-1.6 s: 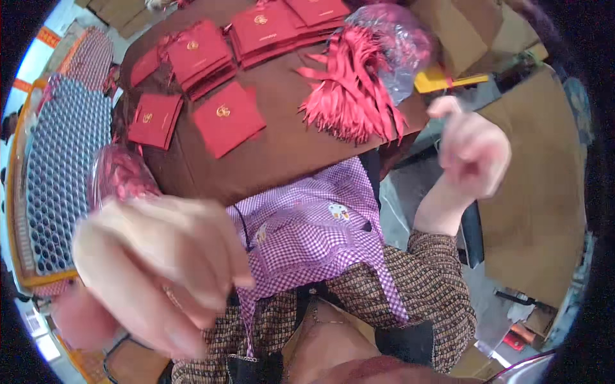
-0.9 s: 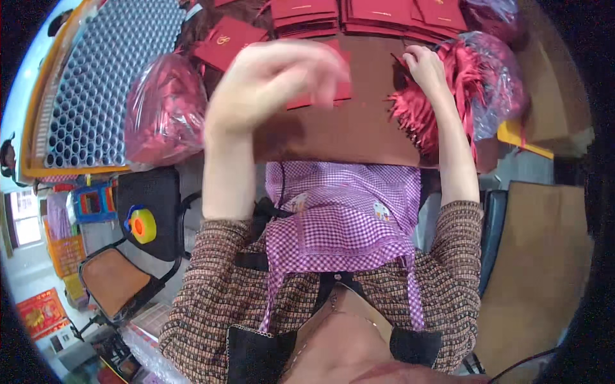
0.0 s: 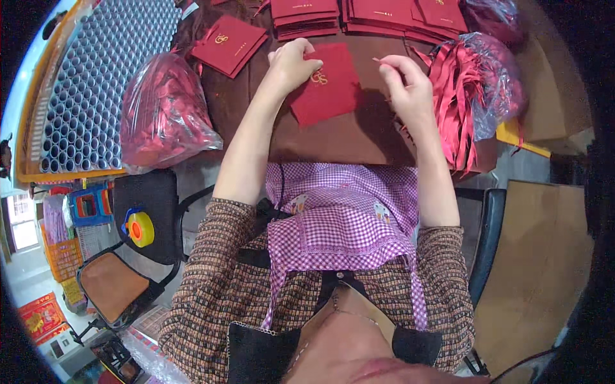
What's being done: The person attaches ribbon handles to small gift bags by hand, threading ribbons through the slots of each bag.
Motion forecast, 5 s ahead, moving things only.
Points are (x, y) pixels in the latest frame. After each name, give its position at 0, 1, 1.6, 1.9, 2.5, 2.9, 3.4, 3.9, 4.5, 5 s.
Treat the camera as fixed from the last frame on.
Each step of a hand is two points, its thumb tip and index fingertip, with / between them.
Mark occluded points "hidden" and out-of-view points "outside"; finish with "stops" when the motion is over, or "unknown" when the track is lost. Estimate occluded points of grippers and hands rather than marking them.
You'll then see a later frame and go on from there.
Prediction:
red paper gift bag with gold logo: (324, 84) (348, 101) (349, 106) (349, 106) (356, 112) (356, 118) (351, 115) (351, 118) (350, 123) (351, 123)
red satin ribbon handle: (386, 65) (367, 79) (366, 82) (364, 83) (406, 74) (398, 76) (361, 90) (360, 95) (358, 98) (358, 101)
left hand: (318, 64)/(304, 54) (341, 82)/(343, 70) (344, 86)/(346, 66) (346, 91)/(348, 67) (339, 97)/(345, 68) (340, 100)/(348, 70) (343, 102)/(343, 70) (339, 101)/(343, 76) (340, 105)/(343, 80) (342, 106)/(346, 80)
right hand: (386, 67)/(385, 61) (371, 84)/(377, 85) (369, 86)/(376, 88) (369, 86)/(375, 87) (405, 84)/(409, 80) (400, 86)/(402, 82) (368, 95)/(372, 94) (367, 100)/(371, 99) (365, 102)/(370, 103) (365, 104)/(370, 105)

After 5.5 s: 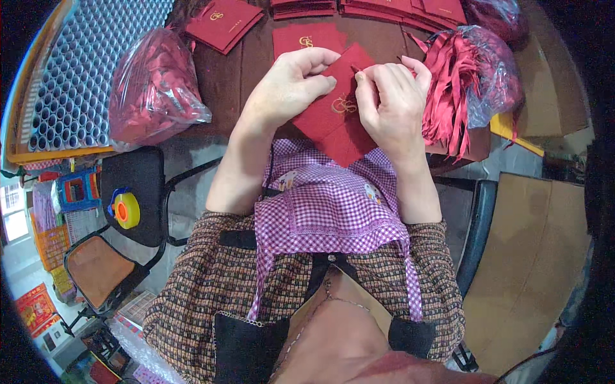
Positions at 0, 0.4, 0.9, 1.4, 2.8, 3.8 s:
red paper gift bag with gold logo: (345, 106) (343, 108) (341, 109) (340, 108) (334, 113) (336, 119)
red satin ribbon handle: (357, 71) (359, 72) (356, 85) (359, 80) (341, 82) (345, 87)
left hand: (331, 81)/(341, 63) (333, 84)/(345, 59) (331, 85)/(342, 61) (329, 85)/(340, 61) (331, 88)/(337, 66) (333, 95)/(339, 73)
right hand: (363, 76)/(369, 81) (365, 77)/(371, 81) (362, 87)/(364, 87) (363, 86)/(365, 84) (347, 87)/(352, 91) (352, 91)/(356, 93)

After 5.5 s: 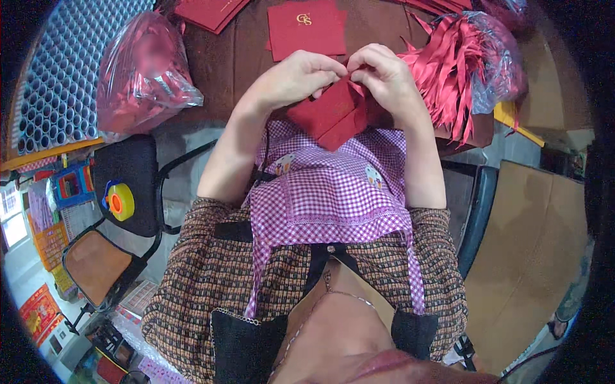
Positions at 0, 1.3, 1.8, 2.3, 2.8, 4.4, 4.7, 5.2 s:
red paper gift bag with gold logo: (331, 109) (333, 105) (338, 97) (349, 99) (344, 88) stops
red satin ribbon handle: (356, 84) (344, 63) (362, 70) (362, 72) (360, 69) (323, 79) stops
left hand: (334, 81)/(343, 73) (263, 40)/(267, 45) (294, 59)/(298, 51) (314, 90)/(313, 73) (308, 84)/(304, 79) (314, 83)/(306, 72) (315, 84)/(308, 73) (317, 83)/(314, 77)
right hand: (357, 74)/(355, 66) (371, 71)/(368, 65) (366, 59)/(363, 54) (362, 56)/(360, 51) (378, 89)/(388, 77) (331, 83)/(336, 79) stops

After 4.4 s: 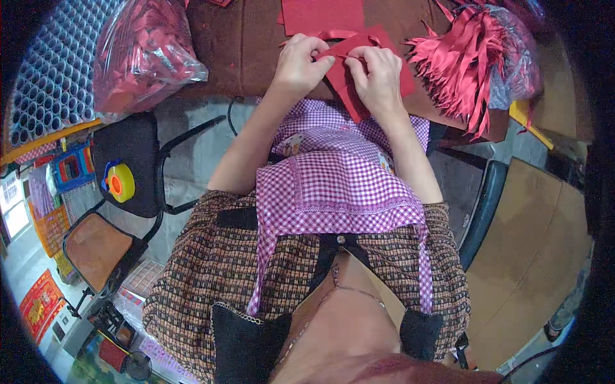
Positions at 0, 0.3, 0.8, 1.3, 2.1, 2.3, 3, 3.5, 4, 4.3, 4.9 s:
red paper gift bag with gold logo: (363, 73) (364, 73) (368, 69) (369, 68) (376, 60) (374, 66) (374, 90) (367, 91) (371, 106) (362, 85) (359, 99)
red satin ribbon handle: (340, 56) (341, 56) (341, 56) (338, 62) (342, 58) (347, 56) (380, 100) (368, 101) (371, 63) (360, 56) (350, 65)
left hand: (330, 60)/(322, 48) (331, 60)/(323, 49) (334, 60)/(332, 53) (334, 60)/(333, 53) (335, 54)/(337, 47) (340, 56)/(342, 49) (346, 71)/(354, 64) (346, 69)/(352, 60) (350, 70)/(354, 63) (332, 61)/(330, 51) (326, 69)/(322, 60)
right hand: (349, 61)/(354, 57) (349, 60)/(355, 56) (346, 60)/(355, 58) (345, 62)/(354, 62) (345, 59)/(353, 60) (349, 56)/(356, 56) (368, 61)/(366, 58) (361, 61)/(357, 63) (406, 18)/(399, 18) (405, 39)/(404, 31) (375, 82)/(378, 73)

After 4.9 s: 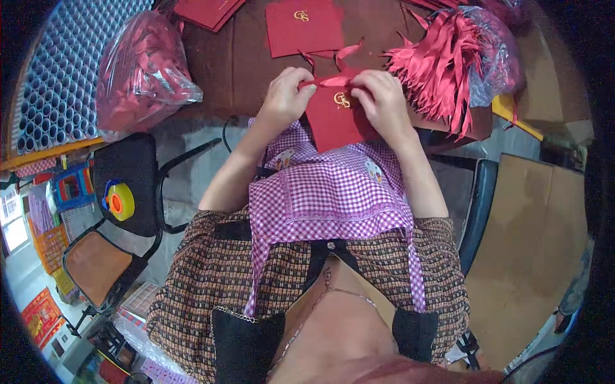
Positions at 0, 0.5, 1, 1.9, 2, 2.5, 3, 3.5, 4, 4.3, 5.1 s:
red paper gift bag with gold logo: (343, 112) (340, 114) (351, 121) (328, 74) (320, 71) (317, 88) (320, 88) (326, 94) (334, 100) (333, 101) (336, 107)
red satin ribbon handle: (332, 82) (323, 86) (342, 99) (306, 45) hidden hidden hidden hidden hidden hidden hidden
red satin ribbon handle: hidden hidden hidden hidden hidden hidden hidden (395, 53) (340, 68) (337, 68) (335, 72)
left hand: (311, 87)/(307, 79) (315, 89)/(313, 83) (325, 96)/(326, 89) (277, 52)/(278, 47) (268, 45)/(273, 38) (287, 73)/(288, 65) (297, 70)/(299, 60) (308, 71)/(306, 55) (323, 77)/(320, 60) (324, 77)/(322, 59) (327, 82)/(333, 61)
right hand: (357, 95)/(359, 87) (338, 84)/(337, 78) (317, 74)/(324, 79) (355, 115)/(342, 86) (367, 103)/(358, 82) (369, 86)/(363, 78) (411, 84)/(407, 77) (403, 62)/(401, 53) (345, 69)/(344, 61) (344, 68)/(350, 63) (338, 70)/(349, 63)

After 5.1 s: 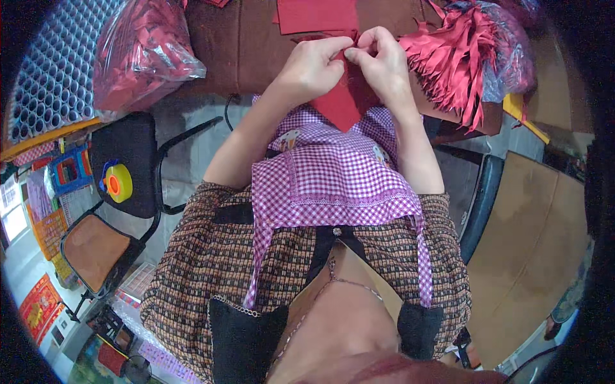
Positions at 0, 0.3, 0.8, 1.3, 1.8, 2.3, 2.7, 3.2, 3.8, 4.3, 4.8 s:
red satin ribbon handle: hidden hidden hidden (294, 75) (301, 69) (302, 67) (301, 86) (299, 107) hidden hidden hidden
red satin ribbon handle: (346, 52) (361, 58) (359, 61) (324, 40) (360, 50) (366, 49) (353, 51) (337, 51) (331, 58) (358, 50) (358, 50)
left hand: (338, 62)/(344, 41) (335, 63)/(342, 45) (343, 50)/(344, 47) (273, 31)/(279, 30) (310, 71)/(306, 60) (303, 75)/(303, 59) (307, 79)/(303, 69) (311, 86)/(311, 78) (310, 93)/(308, 82) (317, 64)/(321, 58) unknown
right hand: (350, 51)/(361, 44) (366, 44)/(359, 31) (366, 53)/(364, 44) (360, 48)/(361, 41) (392, 19)/(398, 16) (398, 17)/(401, 13) (385, 39)/(381, 32) (334, 69)/(336, 65) (337, 62)/(337, 60) (337, 71)/(341, 67) (336, 69)/(342, 67)

